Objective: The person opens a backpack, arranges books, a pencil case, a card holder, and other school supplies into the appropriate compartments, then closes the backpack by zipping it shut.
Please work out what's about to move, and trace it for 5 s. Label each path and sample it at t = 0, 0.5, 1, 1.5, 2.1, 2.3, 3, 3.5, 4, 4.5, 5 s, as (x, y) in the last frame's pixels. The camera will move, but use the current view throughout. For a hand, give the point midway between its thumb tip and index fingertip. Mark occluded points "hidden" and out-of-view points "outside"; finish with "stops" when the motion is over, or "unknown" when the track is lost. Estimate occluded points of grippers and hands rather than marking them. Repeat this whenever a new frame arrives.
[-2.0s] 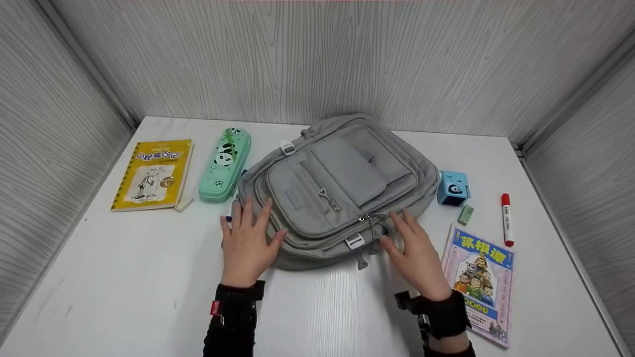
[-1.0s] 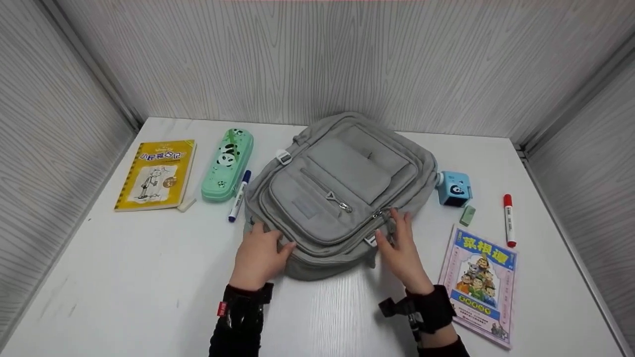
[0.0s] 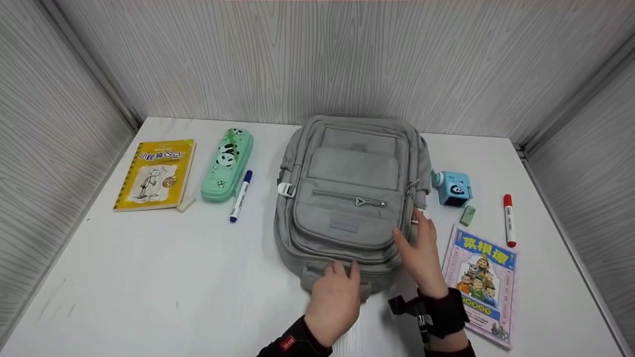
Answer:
left hand: (350, 270) (333, 256) (308, 246) (310, 251) (312, 251) (313, 251) (312, 251) (328, 254) (357, 278) (342, 276) (296, 265)
right hand: (401, 215) (418, 214) (423, 224) (417, 233) (421, 244) (414, 258) (350, 281) (354, 282) (374, 267) stops

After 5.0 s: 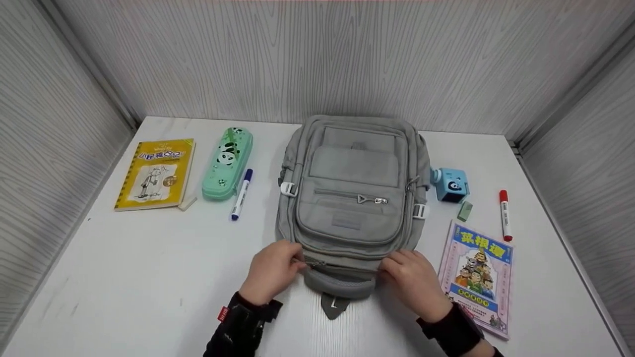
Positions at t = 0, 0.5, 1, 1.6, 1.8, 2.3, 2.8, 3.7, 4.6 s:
left hand: (299, 261) (264, 231) (266, 217) (268, 201) (268, 191) (270, 168) (274, 181) (319, 241) (317, 211)
right hand: (375, 264) (382, 264) (344, 264) (337, 268) (339, 270) (339, 274) (349, 269) (355, 245) (365, 223)

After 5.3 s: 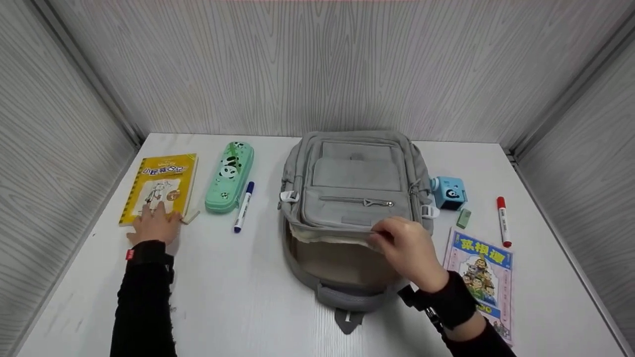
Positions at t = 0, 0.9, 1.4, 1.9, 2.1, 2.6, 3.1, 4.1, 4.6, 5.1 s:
yellow book: hidden (160, 205) (161, 205) (159, 207) (154, 206) (163, 207) (259, 294) hidden hidden hidden
right hand: (366, 231) (366, 235) (366, 235) (366, 234) (366, 233) (370, 226) (376, 217) stops

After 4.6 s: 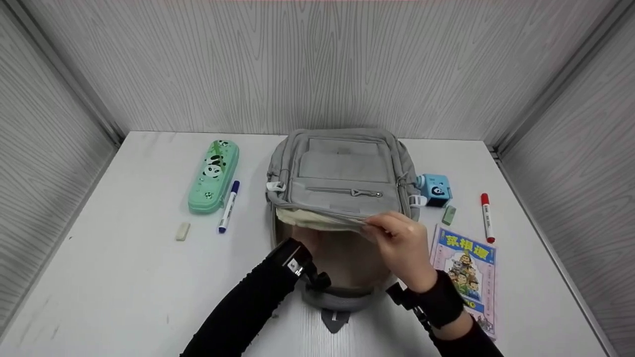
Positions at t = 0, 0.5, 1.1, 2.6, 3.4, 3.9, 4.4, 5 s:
pink illustrated book: (460, 281) (460, 281) (460, 281) (459, 276) (461, 278) (473, 279) (419, 304) (341, 242)
right hand: (361, 219) (363, 218) (358, 229) (470, 281) (474, 292) (506, 281) (441, 290) (365, 230)

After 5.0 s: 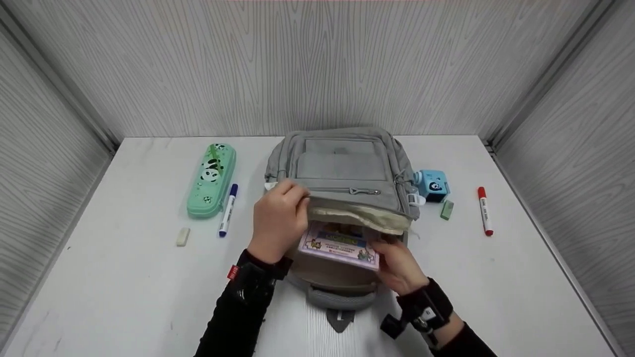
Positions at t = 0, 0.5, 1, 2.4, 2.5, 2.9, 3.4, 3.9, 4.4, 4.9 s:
left hand: (303, 192) (303, 192) (302, 193) (298, 254) (289, 236) (258, 198) (260, 203) (260, 212) (257, 223) (270, 250)

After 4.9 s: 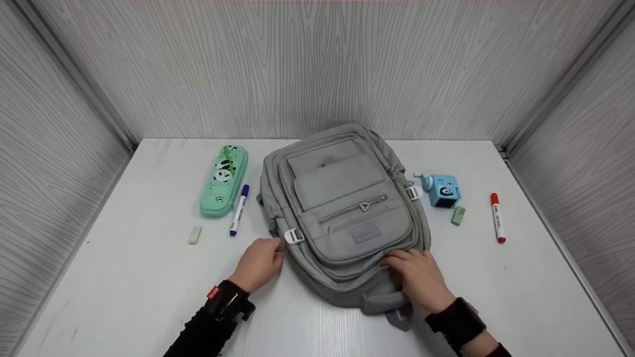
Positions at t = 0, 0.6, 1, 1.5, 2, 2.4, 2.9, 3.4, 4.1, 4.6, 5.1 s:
left hand: (278, 250) (325, 282) (340, 285) (321, 266) (307, 259) (312, 262) (319, 259) (320, 258) (303, 245) (285, 233) (338, 253)
right hand: (387, 260) (407, 225) (410, 216) (371, 257) (339, 282) (338, 275) (353, 272) (381, 276) (428, 278) (430, 276) (423, 278)

